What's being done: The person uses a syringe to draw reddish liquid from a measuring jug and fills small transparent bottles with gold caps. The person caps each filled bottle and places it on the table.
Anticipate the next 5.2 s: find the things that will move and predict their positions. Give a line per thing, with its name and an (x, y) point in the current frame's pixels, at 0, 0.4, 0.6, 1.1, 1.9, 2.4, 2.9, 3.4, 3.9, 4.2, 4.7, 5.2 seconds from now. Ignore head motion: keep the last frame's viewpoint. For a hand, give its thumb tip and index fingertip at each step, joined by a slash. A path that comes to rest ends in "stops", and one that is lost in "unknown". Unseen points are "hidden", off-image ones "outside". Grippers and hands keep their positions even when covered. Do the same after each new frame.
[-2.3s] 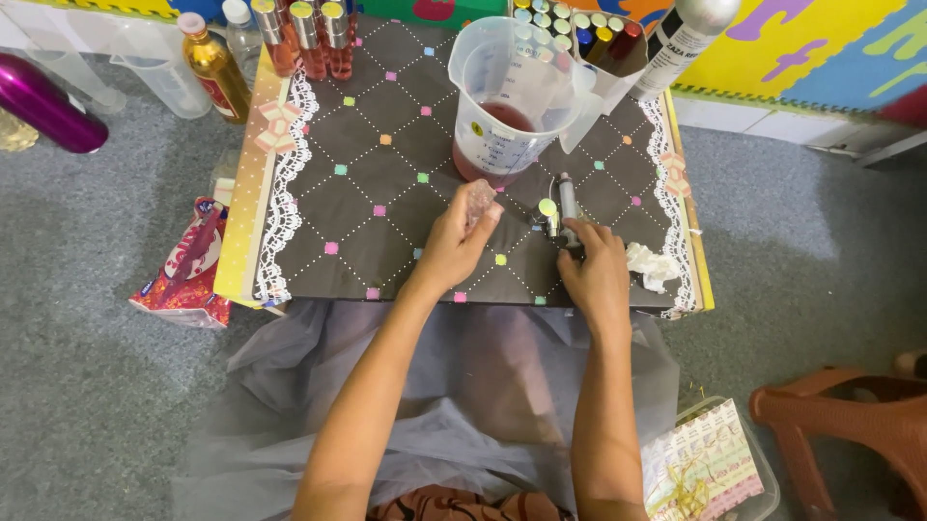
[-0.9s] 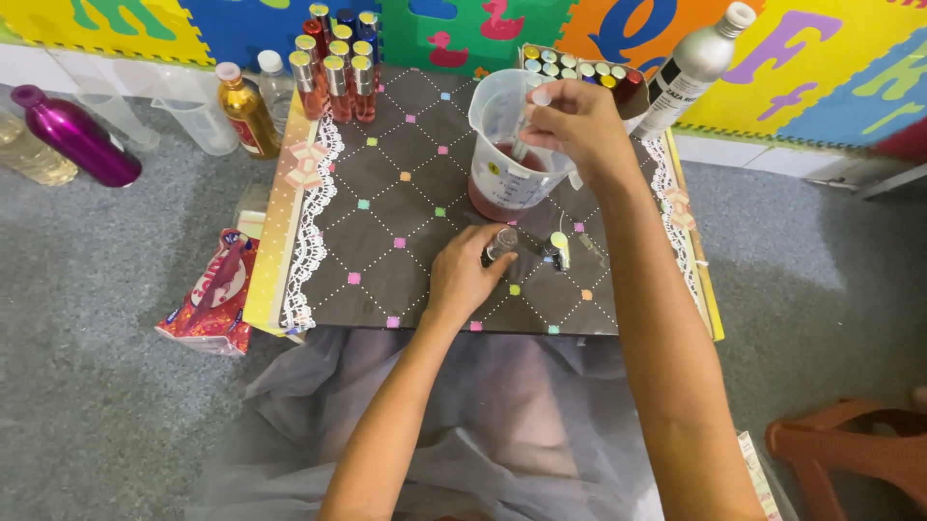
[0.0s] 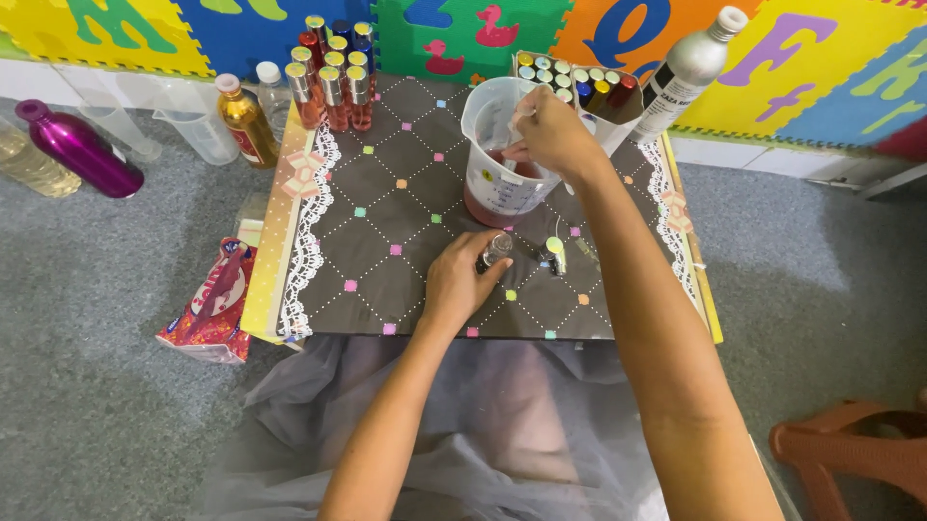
clear plastic syringe: (519, 139) (515, 125) (520, 123) (586, 114) (539, 216) (536, 216) (534, 216) (532, 218) (529, 222) (530, 221) (596, 119) (519, 139)
right hand: (524, 115)/(517, 116) (527, 92)/(527, 91) (523, 84)/(525, 91) (620, 65)/(616, 79) (565, 180)/(537, 194) (558, 179)/(535, 195) (554, 182)/(530, 196) (550, 184)/(529, 198) (543, 188)/(527, 199) (539, 191)/(529, 200) (639, 78)/(621, 87) (523, 124)/(514, 118)

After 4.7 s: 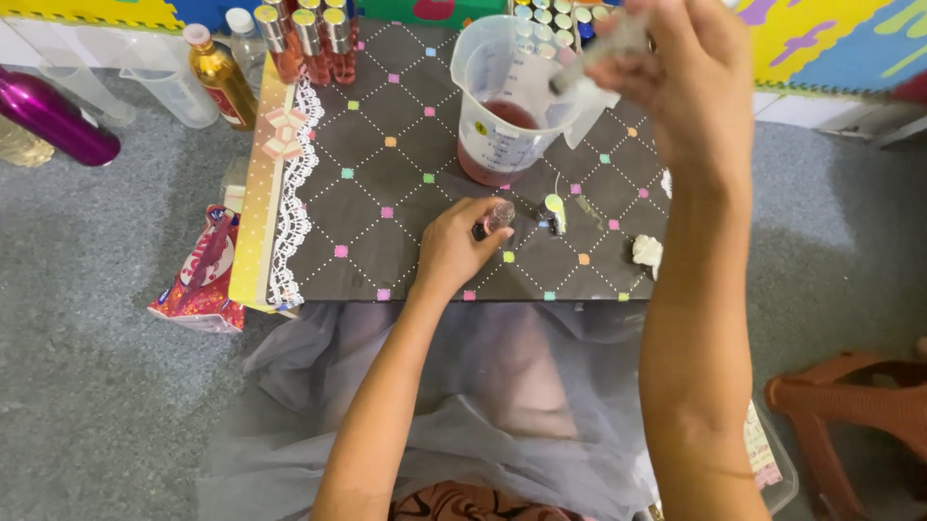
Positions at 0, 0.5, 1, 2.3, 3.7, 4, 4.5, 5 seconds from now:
clear plastic syringe: (597, 55) (512, 85) (511, 90) (554, 160) (527, 176) (525, 177) (525, 178) (590, 78)
right hand: (646, 3)/(626, 16) (516, 67)/(507, 61) (517, 51)/(507, 51) (601, 112)/(563, 130) (547, 134)/(525, 149) (544, 136)/(527, 150) (540, 138)/(528, 149) (663, 34)/(636, 49)

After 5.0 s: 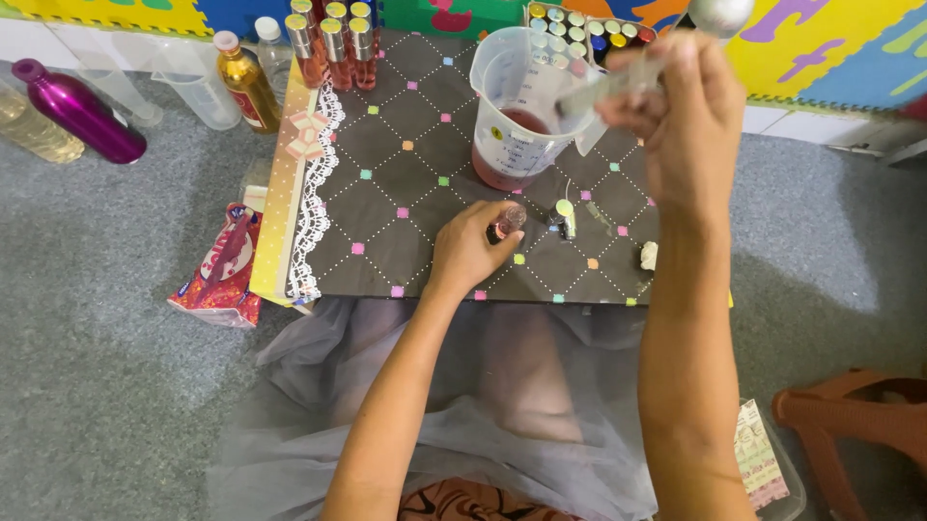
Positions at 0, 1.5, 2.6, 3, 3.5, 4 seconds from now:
clear plastic syringe: (608, 85) (539, 72) (548, 179) stops
right hand: (679, 45)/(653, 59) (550, 16)/(554, 21) (578, 142)/(557, 151) (565, 140)/(550, 154) (559, 144)/(546, 154) (561, 145)/(549, 153)

